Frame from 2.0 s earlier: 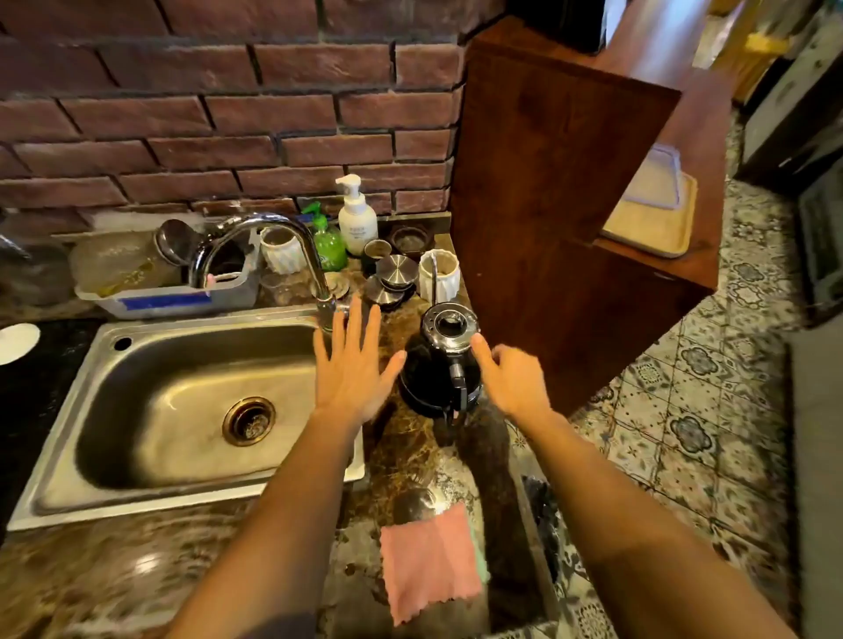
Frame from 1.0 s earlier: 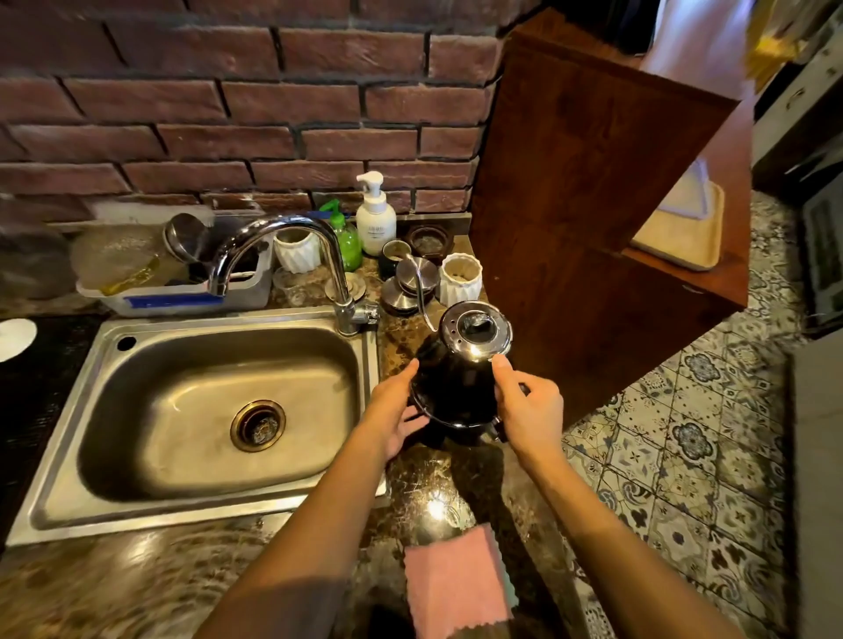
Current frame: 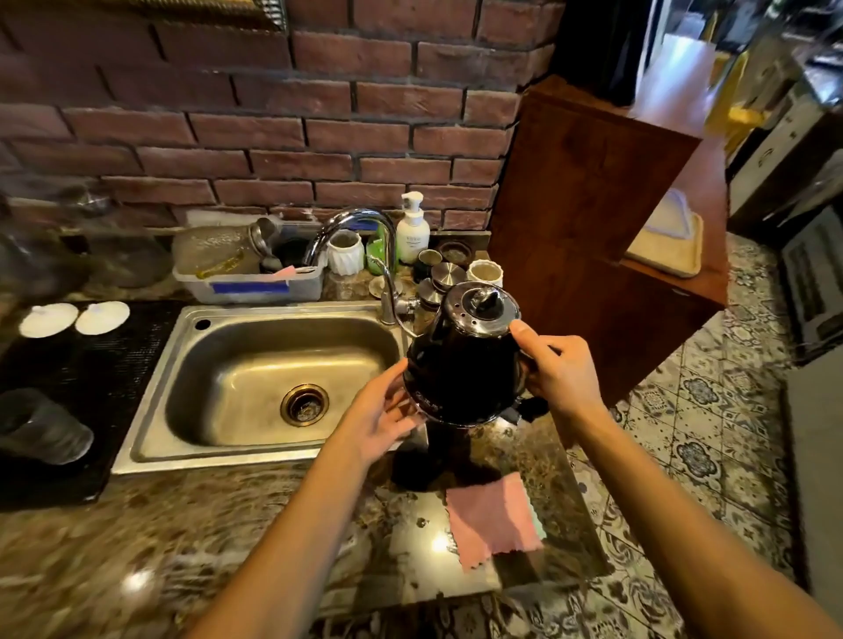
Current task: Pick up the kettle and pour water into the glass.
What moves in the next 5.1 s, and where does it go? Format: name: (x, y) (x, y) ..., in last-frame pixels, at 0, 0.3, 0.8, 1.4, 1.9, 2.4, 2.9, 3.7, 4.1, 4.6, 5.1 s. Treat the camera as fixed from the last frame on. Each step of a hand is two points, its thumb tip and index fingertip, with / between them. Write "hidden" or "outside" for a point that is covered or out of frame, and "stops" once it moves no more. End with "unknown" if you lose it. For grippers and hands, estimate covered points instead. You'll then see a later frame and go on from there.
black gooseneck kettle: (468, 358) (466, 391) (457, 511) outside outside outside outside outside outside outside outside
left hand: (414, 365)/(419, 374) (409, 397)/(412, 408) (383, 522)/(387, 512) outside/(235, 618) outside outside outside outside outside outside outside
right hand: (511, 322)/(538, 381) (516, 350)/(554, 412) (519, 448)/(572, 501) (325, 585)/outside outside outside outside/(39, 511) outside/(22, 472) outside outside outside

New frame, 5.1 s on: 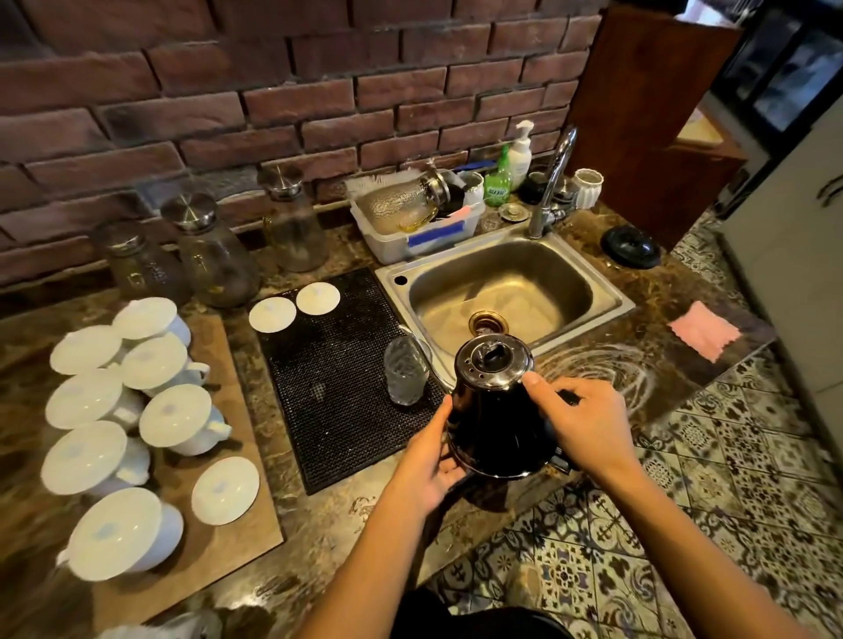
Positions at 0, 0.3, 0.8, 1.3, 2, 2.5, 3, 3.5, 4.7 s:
black gooseneck kettle: (498, 410) (505, 420) (521, 414) (524, 395) (524, 372) (527, 364) (534, 356) (536, 345) (544, 331)
left hand: (461, 399)/(469, 419) (467, 410)/(473, 429) (483, 417)/(495, 438) (486, 409)/(505, 428) (490, 390)/(527, 407) (500, 382)/(537, 402) (512, 371)/(552, 385) (519, 363)/(556, 384) (525, 353)/(566, 368)
right hand: (529, 371)/(551, 423) (527, 378)/(560, 430) (524, 362)/(552, 403) (507, 337)/(548, 370) (476, 308)/(531, 325) (470, 301)/(525, 315) (473, 289)/(528, 298) (468, 278)/(522, 272) (468, 264)/(529, 254)

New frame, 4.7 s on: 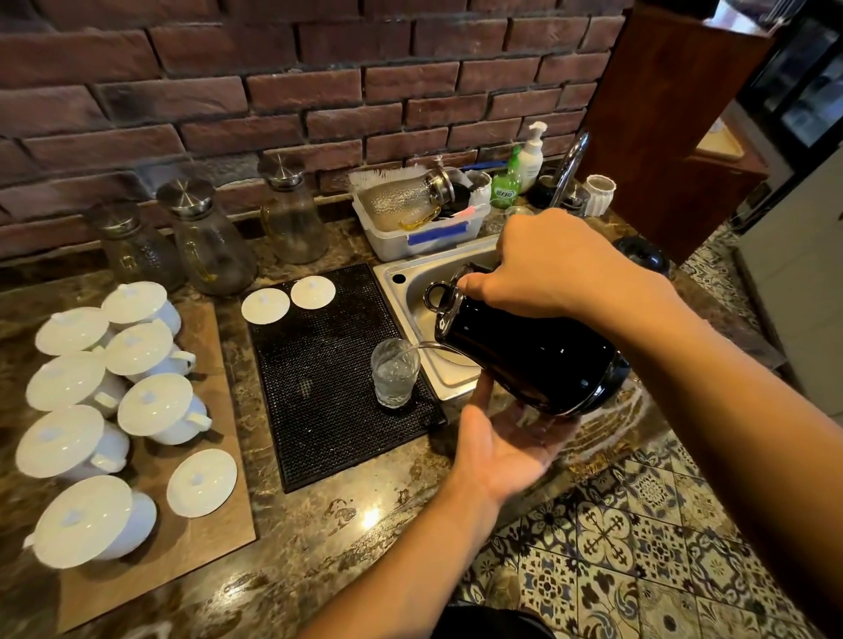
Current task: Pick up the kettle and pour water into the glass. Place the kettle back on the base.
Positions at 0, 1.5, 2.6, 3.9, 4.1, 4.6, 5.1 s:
black gooseneck kettle: (531, 347) (534, 343) (509, 406) outside outside outside outside
left hand: (512, 367)/(555, 385) (521, 368)/(564, 382) (477, 405)/(482, 413) outside outside outside outside
right hand: (455, 273)/(519, 266) (452, 264)/(514, 256) (543, 368)/(564, 416) outside outside outside outside

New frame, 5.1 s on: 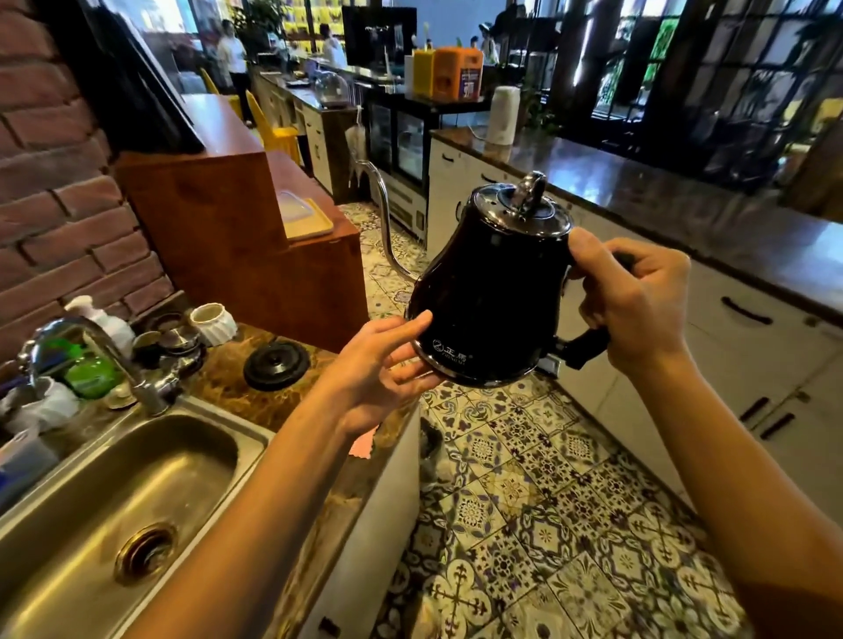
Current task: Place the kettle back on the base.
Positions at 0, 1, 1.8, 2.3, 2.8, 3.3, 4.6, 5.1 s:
black gooseneck kettle: (493, 290) (455, 210) (433, 207) (346, 246) (285, 297) (275, 334) (272, 338) (269, 340)
left hand: (433, 325)/(427, 321) (421, 225)/(423, 228) (434, 224)/(434, 225) (342, 267)/(342, 265) (260, 314)/(258, 319) (247, 344)/(251, 348) (238, 342)/(248, 346) (240, 349)/(255, 341)
right hand: (576, 231)/(565, 275) (493, 154)/(494, 177) (464, 149)/(467, 175) (369, 197)/(388, 214) (300, 253)/(315, 275) (280, 299)/(295, 326) (279, 309)/(288, 330) (269, 319)/(279, 337)

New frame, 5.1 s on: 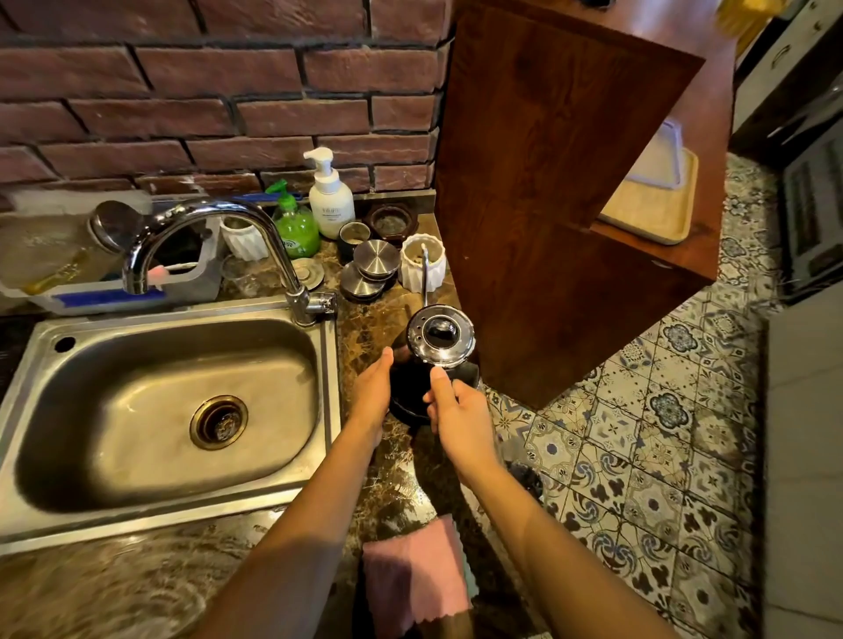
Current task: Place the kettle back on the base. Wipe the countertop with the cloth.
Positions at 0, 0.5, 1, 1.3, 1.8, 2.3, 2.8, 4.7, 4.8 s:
black gooseneck kettle: (433, 364) (426, 348) stops
pink cleaning cloth: (418, 573) (418, 573) (418, 573) (422, 597) (383, 638) (295, 577) (299, 539) (170, 522) (53, 532)
left hand: (392, 351)/(415, 355) (381, 343)/(392, 351) (406, 488)/(394, 475) (407, 591)/(401, 581) outside (251, 612)/(262, 608) (204, 590)/(225, 567) outside outside
right hand: (437, 368)/(426, 404) (431, 351)/(422, 387) (416, 439)/(433, 418) (438, 572)/(426, 544) outside (321, 582)/(294, 583) (292, 589)/(294, 540) (131, 538)/(134, 544) (8, 555)/(9, 560)

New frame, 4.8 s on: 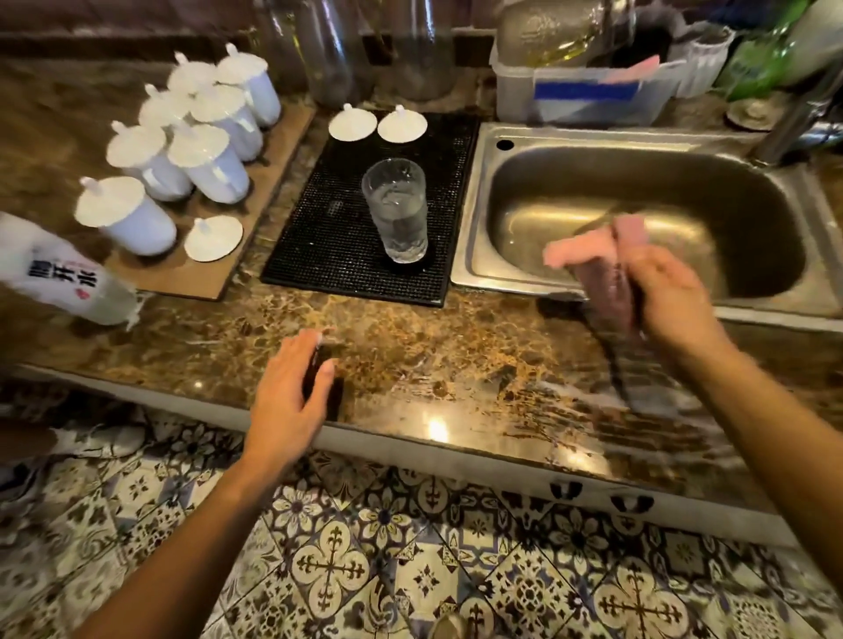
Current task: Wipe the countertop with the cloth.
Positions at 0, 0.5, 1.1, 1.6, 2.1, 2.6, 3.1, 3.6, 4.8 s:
pink cleaning cloth: (602, 262) (293, 245) (347, 344) (468, 414) (763, 416) outside (760, 438) outside (820, 395)
left hand: (329, 365)/(317, 334) (265, 385)/(250, 347) (278, 375)/(263, 341) (374, 348)/(370, 325) (429, 342)/(432, 340) (463, 372)/(447, 332) (479, 376)/(454, 332) (476, 376)/(455, 331) (471, 374)/(452, 331)
right hand: (626, 247)/(602, 261) (293, 242)/(295, 266) (344, 356)/(336, 339) (474, 427)/(453, 415) (809, 394)/(761, 371) outside (780, 442)/(737, 425) outside outside/(839, 371)

